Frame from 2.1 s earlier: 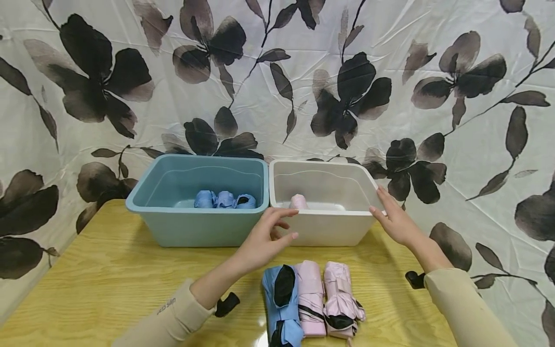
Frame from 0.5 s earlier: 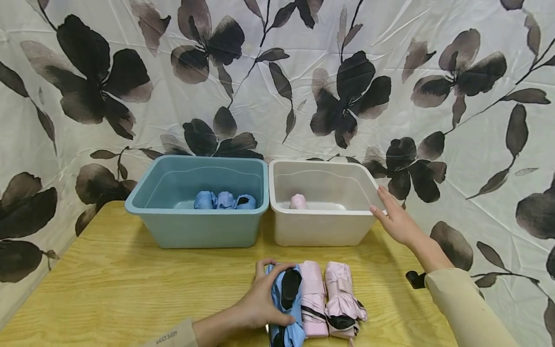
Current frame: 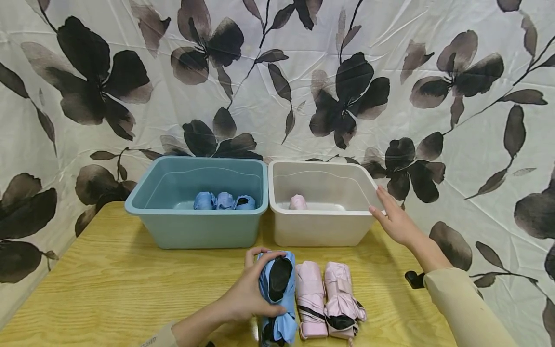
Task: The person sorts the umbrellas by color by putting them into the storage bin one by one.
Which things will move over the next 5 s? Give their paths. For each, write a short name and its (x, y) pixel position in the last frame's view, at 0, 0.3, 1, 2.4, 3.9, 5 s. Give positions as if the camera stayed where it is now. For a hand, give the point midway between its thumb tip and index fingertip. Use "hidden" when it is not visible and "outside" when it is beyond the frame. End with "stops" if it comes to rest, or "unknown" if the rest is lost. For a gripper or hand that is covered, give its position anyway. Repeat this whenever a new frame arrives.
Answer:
blue folded umbrella: (278, 297) (270, 278) (227, 204) (191, 195) (183, 199) (183, 199)
left hand: (278, 278) (268, 259) (221, 190) (183, 194) (187, 179) (260, 246)

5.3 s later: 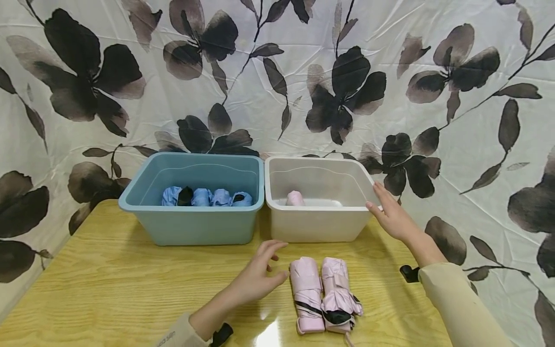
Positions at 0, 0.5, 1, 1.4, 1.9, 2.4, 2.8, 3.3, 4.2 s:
pink folded umbrella: (307, 295) (309, 295) (309, 296) (305, 296) (304, 296) (308, 279) (309, 240) (313, 173) (316, 185)
left hand: (281, 256) (304, 270) (309, 274) (307, 275) (307, 275) (310, 258) (309, 221) (311, 156) (311, 174)

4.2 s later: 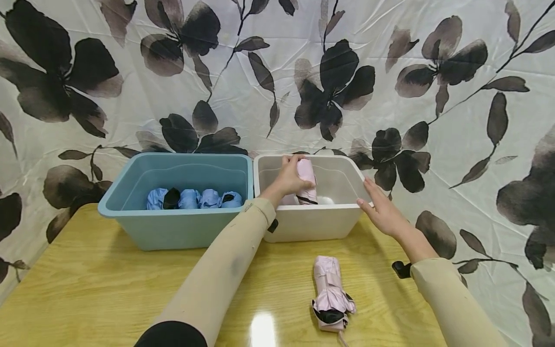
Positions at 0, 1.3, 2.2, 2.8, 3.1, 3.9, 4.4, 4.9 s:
pink folded umbrella: (306, 183) (313, 199) (323, 201) stops
left hand: (301, 171) (302, 197) (325, 186) (318, 233) (321, 259) (330, 275) (331, 276) (339, 279)

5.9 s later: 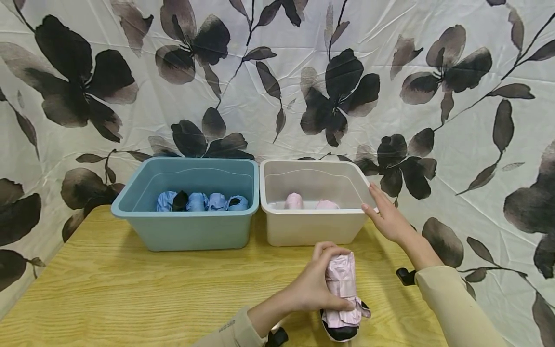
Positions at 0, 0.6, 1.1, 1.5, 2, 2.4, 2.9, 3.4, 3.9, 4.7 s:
pink folded umbrella with black ruffled end: (343, 295) (335, 248) (319, 192) (316, 176) (321, 185) (315, 192) (317, 198) (315, 201) stops
left hand: (343, 275) (331, 229) (312, 176) (308, 161) (315, 175) (312, 192) (311, 198) (311, 199) (314, 194) (274, 184)

